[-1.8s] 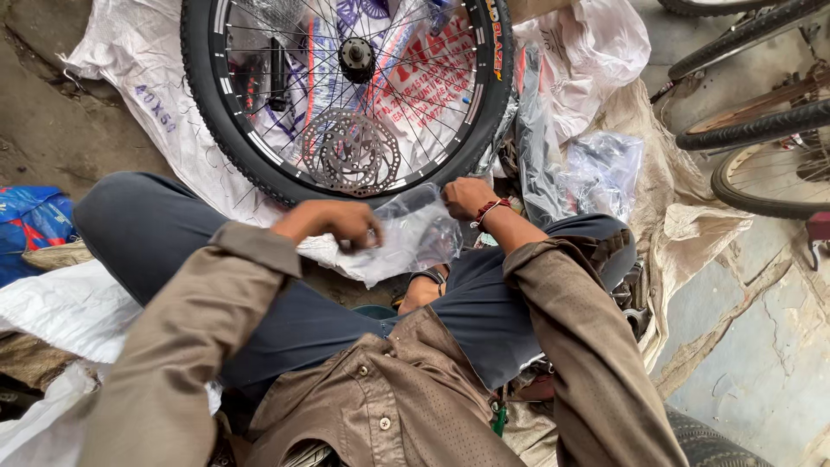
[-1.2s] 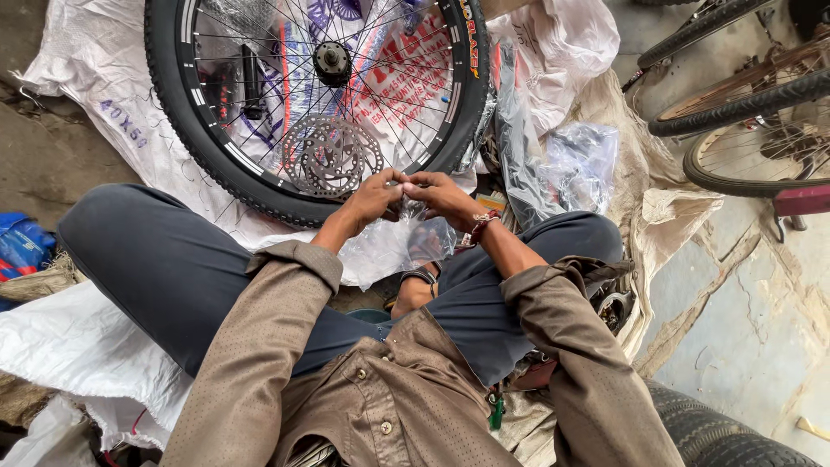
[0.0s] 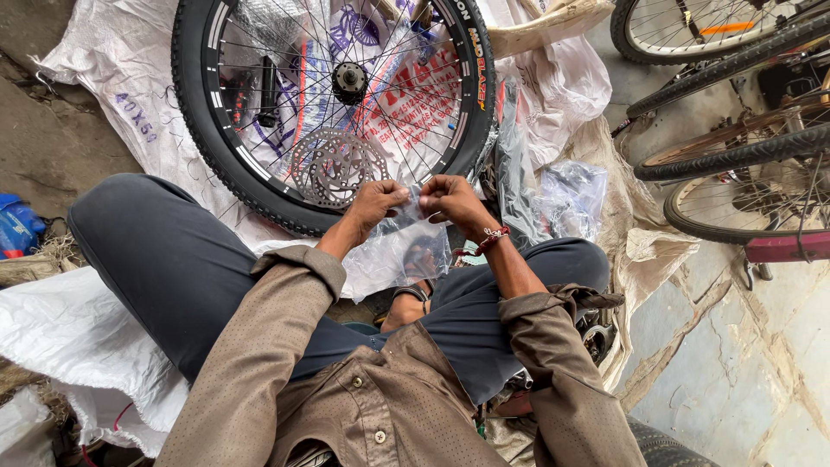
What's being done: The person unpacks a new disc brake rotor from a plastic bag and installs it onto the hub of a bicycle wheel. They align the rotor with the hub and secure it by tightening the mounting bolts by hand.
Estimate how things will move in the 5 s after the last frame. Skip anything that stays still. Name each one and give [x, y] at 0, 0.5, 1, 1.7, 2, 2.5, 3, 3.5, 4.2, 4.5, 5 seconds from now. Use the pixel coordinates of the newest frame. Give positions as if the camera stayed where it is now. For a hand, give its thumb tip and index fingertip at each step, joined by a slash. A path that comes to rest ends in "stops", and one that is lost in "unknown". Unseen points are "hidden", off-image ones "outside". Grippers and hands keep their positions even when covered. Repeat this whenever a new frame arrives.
left hand: [413, 189]/[412, 199] [392, 170]/[407, 180] [412, 186]/[419, 190] [410, 189]/[413, 194] [413, 190]/[412, 196] [411, 184]/[414, 192] [409, 187]/[411, 194] [411, 189]/[414, 191] [411, 191]/[415, 193] [410, 192]/[412, 193] [410, 195]/[408, 192]
right hand: [422, 200]/[421, 195] [426, 197]/[422, 189] [412, 209]/[406, 196] [413, 206]/[413, 182] [411, 207]/[409, 186] [417, 190]/[415, 193] [413, 197]/[411, 194] [418, 195]/[420, 197] [408, 212]/[415, 195] [410, 218]/[416, 178] [413, 213]/[409, 190]

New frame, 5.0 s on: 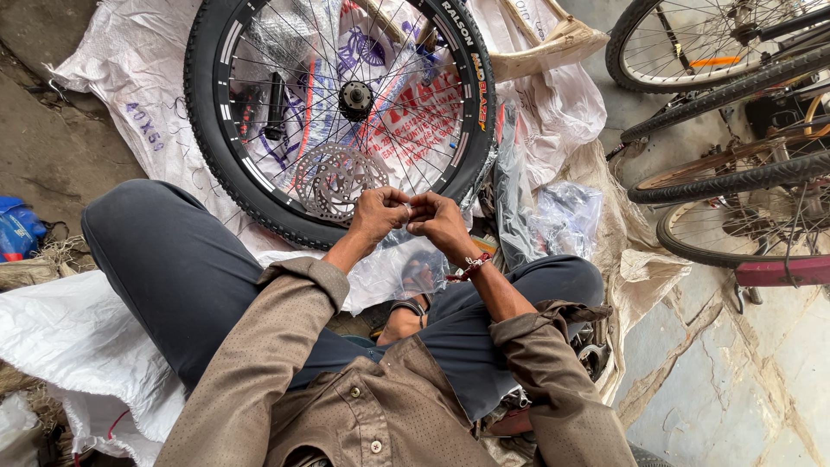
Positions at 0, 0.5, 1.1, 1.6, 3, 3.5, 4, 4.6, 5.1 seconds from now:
left hand: [409, 209]/[407, 206] [407, 206]/[403, 209] [411, 205]/[408, 212] [411, 200]/[411, 213] [413, 202]/[410, 202] [409, 196]/[419, 198] [393, 194]/[404, 200] [394, 189]/[408, 197] [386, 186]/[404, 196]
right hand: [411, 227]/[409, 205] [409, 211]/[405, 211] [408, 217]/[408, 216] [417, 204]/[414, 211] [424, 205]/[426, 193] [429, 198]/[423, 198] [413, 211]/[413, 204] [418, 210]/[421, 210] [423, 205]/[421, 209]

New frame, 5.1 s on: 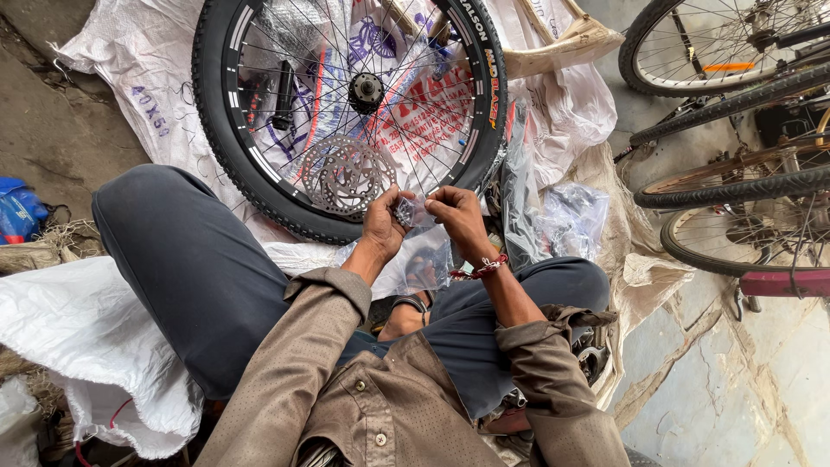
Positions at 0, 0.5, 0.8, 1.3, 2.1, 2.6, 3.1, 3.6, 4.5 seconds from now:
clear plastic bag: [409, 257] [409, 257] [409, 257] [409, 257] [409, 257] [411, 250] [400, 260] [386, 263] hidden
small clear packet of bolts: [409, 211] [399, 221] hidden hidden hidden hidden hidden hidden [407, 251]
left hand: [393, 180]/[410, 190] [395, 187]/[401, 205] [417, 225]/[410, 238] [439, 248]/[429, 254] [448, 268]/[448, 264] [425, 255]/[420, 254] [401, 256]/[401, 254] [390, 261]/[393, 259] [353, 272]/[352, 264]
right hand: [430, 201]/[428, 205] [442, 208]/[441, 208] [422, 238]/[416, 232] [435, 229]/[430, 228] [440, 220]/[430, 215] [441, 211]/[433, 207] [426, 194]/[429, 187] [413, 202]/[417, 194] [408, 263]/[413, 257]

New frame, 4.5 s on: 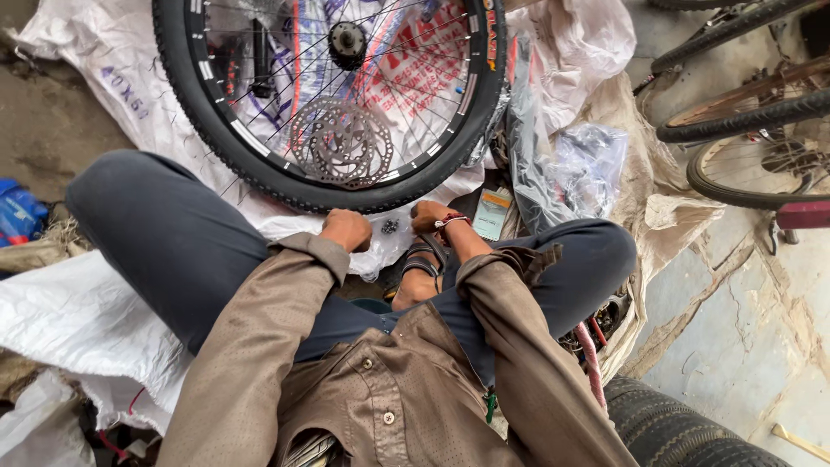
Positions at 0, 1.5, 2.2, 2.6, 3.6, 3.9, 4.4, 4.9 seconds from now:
silver disc brake rotor: [332, 137] [332, 137] [337, 141] [345, 146] [352, 146] [353, 149] [345, 133] [340, 122]
silver disc brake rotor: [351, 148] [351, 148] [353, 148] [356, 146] [537, 161] stops
left hand: [359, 241]/[358, 233] [384, 239]/[388, 237] [309, 128]/[292, 112] [334, 134]/[325, 123] [319, 123]/[317, 107] [323, 127]/[315, 118] [301, 98]/[306, 102] [291, 96]/[298, 90]
right hand: [415, 226]/[420, 220] [402, 216]/[410, 209] [380, 181]/[389, 156] [379, 174]/[400, 145] [512, 140]/[521, 142] [385, 146]/[402, 129] [382, 127]/[383, 130] [383, 125]/[381, 118]

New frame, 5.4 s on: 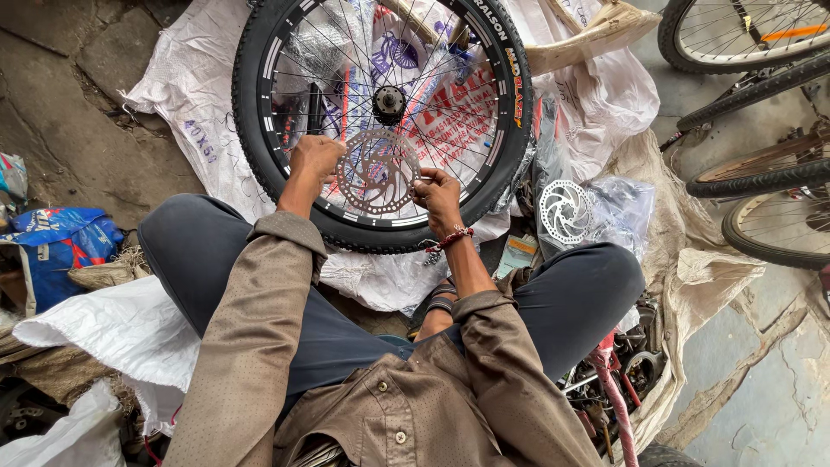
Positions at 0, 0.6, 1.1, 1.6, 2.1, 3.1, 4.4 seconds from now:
silver disc brake rotor: [377, 171] [362, 137] [370, 146] [387, 165] [395, 97] [390, 94] [397, 100]
left hand: [343, 145]/[341, 146] [326, 111]/[329, 96] [337, 119]/[341, 104] [362, 146]/[355, 133] [372, 101]/[359, 76] [369, 106]/[348, 74] [453, 262]/[456, 257]
right hand: [414, 178]/[416, 169] [410, 173]/[422, 145] [406, 176]/[402, 163] [419, 181]/[421, 169] [413, 113]/[430, 86] [398, 125]/[432, 94] [524, 186]/[524, 178]

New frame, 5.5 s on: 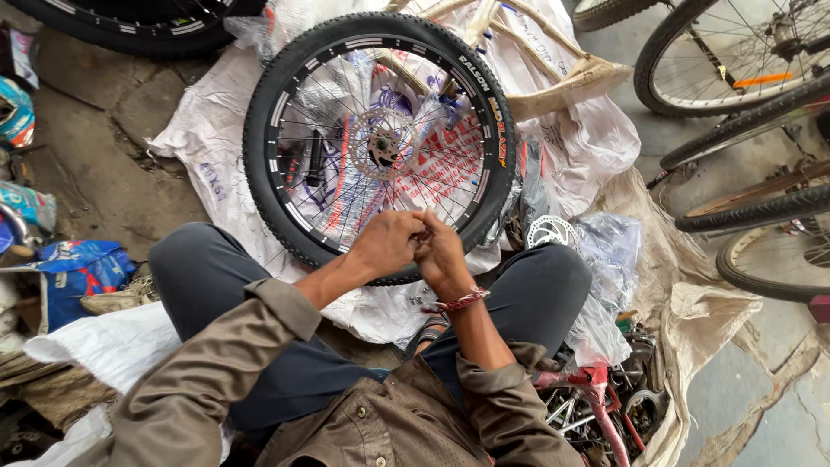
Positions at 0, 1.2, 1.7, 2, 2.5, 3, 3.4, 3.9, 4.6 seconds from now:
left hand: [418, 237]/[423, 233] [355, 154]/[342, 141] [353, 161]/[351, 158] [349, 157]/[348, 152] [349, 150]/[347, 147] [351, 155]/[349, 152] [346, 157]/[346, 151] stops
right hand: [432, 209]/[417, 214] [404, 199]/[397, 199] [407, 182]/[405, 181] [406, 150]/[407, 151] [404, 147]/[405, 143] [404, 150]/[404, 147] [401, 151]/[401, 149] [399, 151]/[402, 147] [423, 150]/[425, 150]

